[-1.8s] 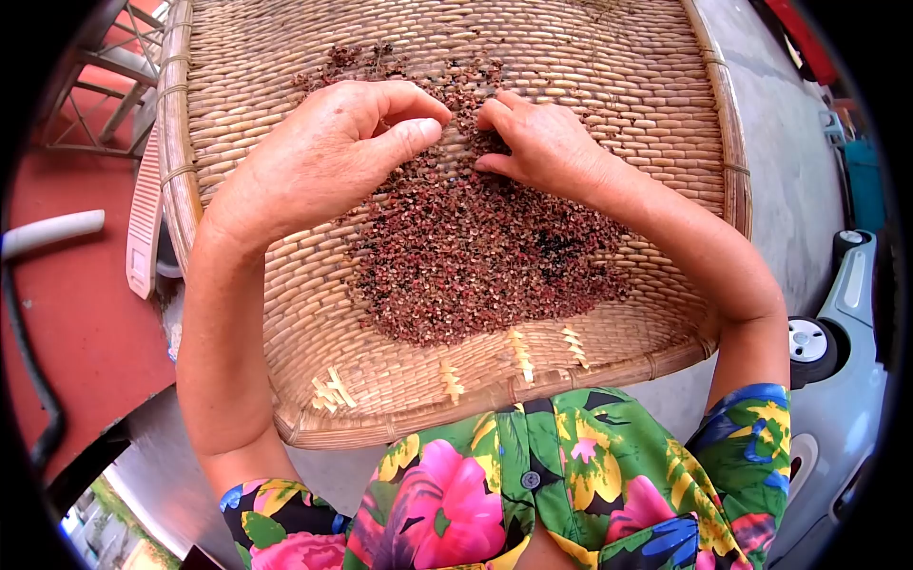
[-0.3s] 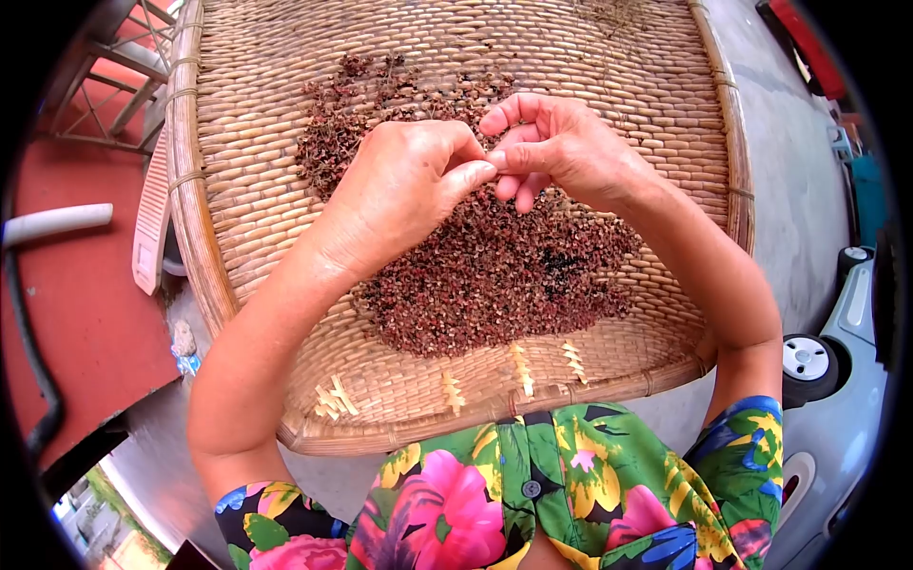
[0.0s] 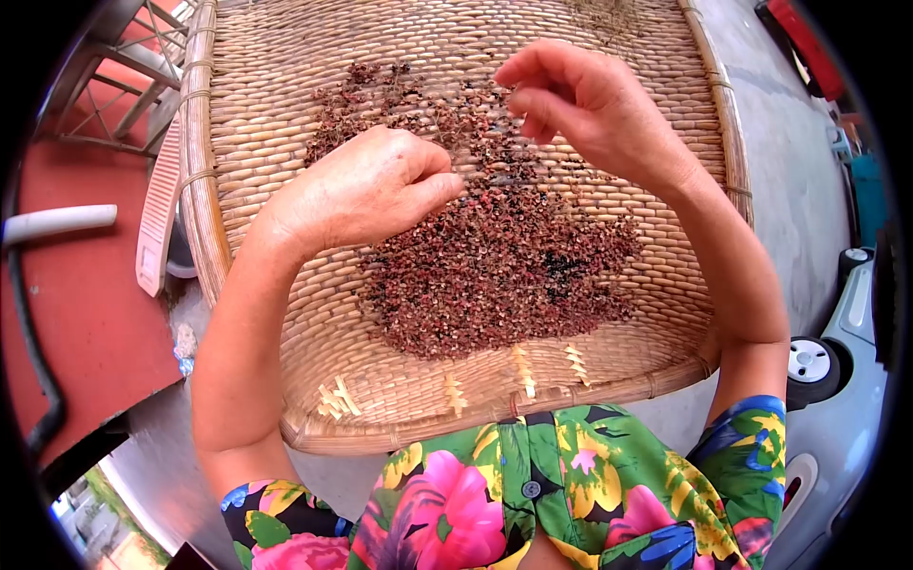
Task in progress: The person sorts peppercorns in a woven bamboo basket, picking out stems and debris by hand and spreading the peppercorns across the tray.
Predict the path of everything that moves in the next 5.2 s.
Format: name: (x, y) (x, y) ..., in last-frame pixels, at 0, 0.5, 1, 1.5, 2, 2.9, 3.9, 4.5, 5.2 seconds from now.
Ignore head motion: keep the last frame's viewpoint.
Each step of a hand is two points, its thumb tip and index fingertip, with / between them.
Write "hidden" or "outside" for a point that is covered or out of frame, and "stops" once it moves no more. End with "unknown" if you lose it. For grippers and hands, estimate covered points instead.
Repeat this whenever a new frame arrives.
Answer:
small peppercorn sprig: hidden hidden (489, 82) (485, 95) (491, 108) hidden hidden hidden hidden
small peppercorn sprig: hidden hidden hidden hidden hidden hidden (494, 80) (476, 103) (484, 97)
left hand: (457, 176)/(430, 192) (403, 94)/(397, 109) (454, 104)/(449, 80) (470, 105)/(480, 115) (481, 113)/(493, 126) (496, 228)/(497, 223) (457, 77)/(468, 84) (456, 101)/(470, 99) (477, 96)/(479, 104)
right hand: (518, 96)/(510, 88) (447, 110)/(437, 85) (500, 80)/(497, 87) (503, 81)/(487, 86) (493, 110)/(494, 114) outside (498, 71)/(504, 90) (489, 92)/(493, 107) (493, 92)/(502, 113)

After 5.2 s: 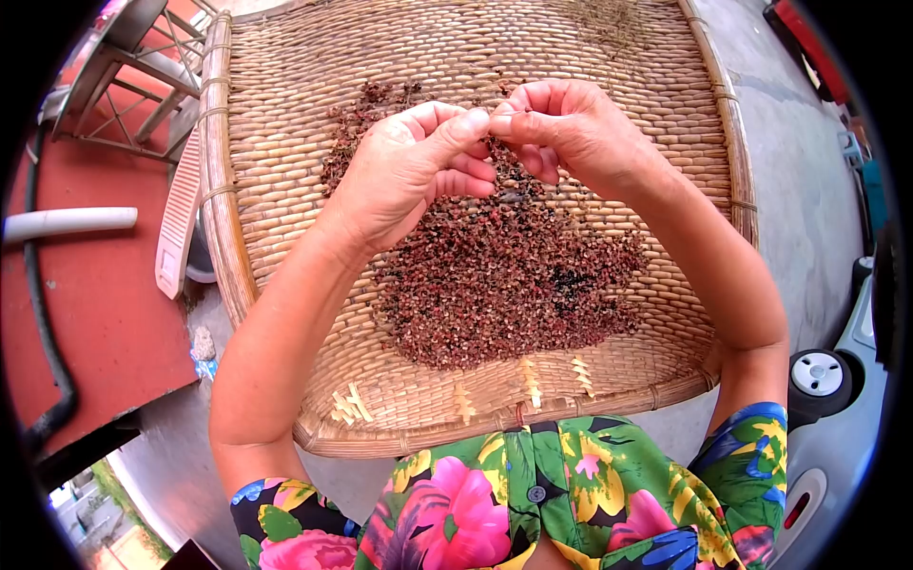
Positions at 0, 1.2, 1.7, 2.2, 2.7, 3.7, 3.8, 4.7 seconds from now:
left hand: (481, 123)/(483, 129) (482, 138)/(485, 150) (468, 140)/(470, 168) (494, 140)/(507, 158) (490, 137)/(496, 185) unknown

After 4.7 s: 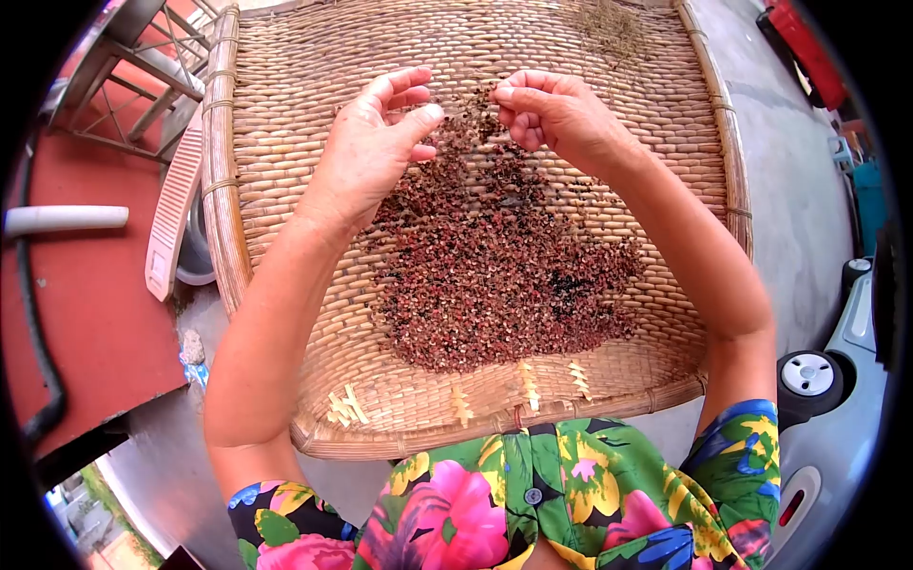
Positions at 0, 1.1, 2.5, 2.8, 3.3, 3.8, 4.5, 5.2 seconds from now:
small peppercorn sprig: (485, 97) (494, 121) (504, 150) hidden hidden hidden hidden hidden
small peppercorn sprig: hidden hidden hidden hidden hidden (486, 156) (483, 124) (488, 126)
left hand: (454, 117)/(435, 78) (486, 125)/(481, 132) (505, 155)/(499, 191) (487, 266)/(477, 258) (447, 151)/(451, 142) (468, 190)/(472, 159) (471, 124)/(466, 93) (491, 136)/(484, 123)
right hand: (499, 94)/(499, 109) (510, 114)/(501, 135) (507, 144)/(510, 176) outside (477, 199)/(487, 190) (495, 154)/(503, 160) (510, 127)/(508, 130) (506, 130)/(502, 132)

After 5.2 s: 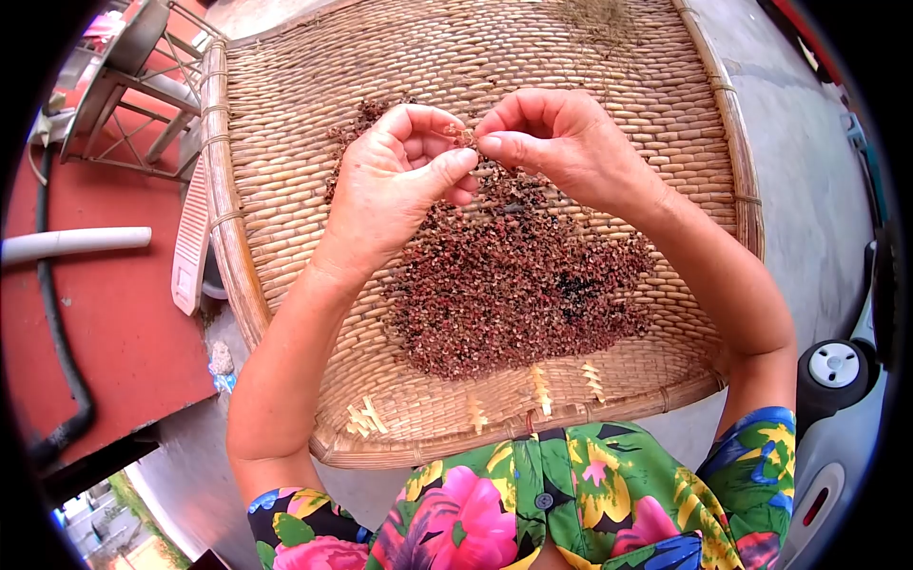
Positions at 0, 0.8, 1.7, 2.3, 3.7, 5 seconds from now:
small peppercorn sprig: (468, 140) (488, 171) (499, 168) (489, 156) (485, 137) hidden
left hand: (471, 151)/(465, 137) (474, 159)/(478, 174) (487, 160)/(483, 185) (493, 161)/(500, 181) (511, 200)/(506, 173) unknown
right hand: (486, 142)/(484, 144) (502, 169)/(514, 172) (515, 170)/(526, 175) (505, 167)/(520, 170) (497, 136)/(509, 151) unknown

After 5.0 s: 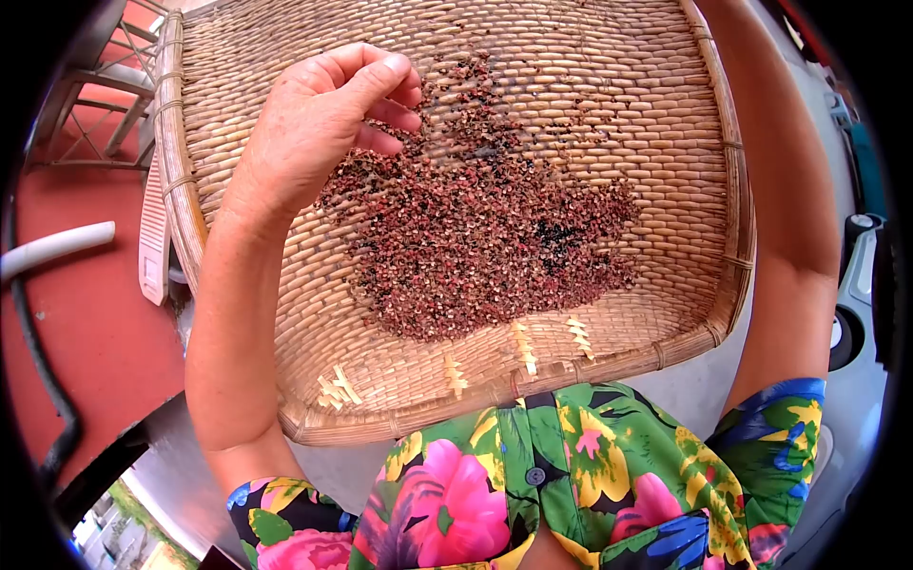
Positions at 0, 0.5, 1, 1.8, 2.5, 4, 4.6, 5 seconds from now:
small peppercorn sprig: hidden hidden hidden (449, 80) (469, 76) (481, 88) (441, 72) (465, 60)

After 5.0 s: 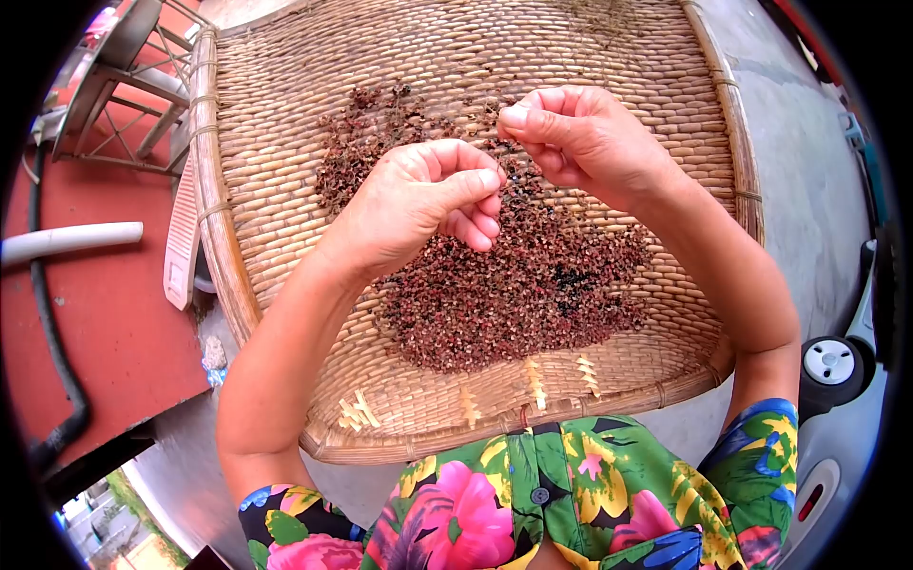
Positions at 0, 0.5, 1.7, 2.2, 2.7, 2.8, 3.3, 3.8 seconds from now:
left hand: (494, 173)/(497, 182) (487, 171)/(491, 185) (413, 106)/(427, 120) (391, 90)/(423, 105) (393, 188)/(405, 166) (367, 154)/(379, 133) (378, 108)/(394, 91) (399, 129)/(408, 110)
right hand: (508, 112)/(519, 139) (500, 127)/(512, 151) outside (436, 98)/(421, 88) outside (558, 38)/(558, 10) (466, 144)/(465, 136) (438, 162)/(444, 159)

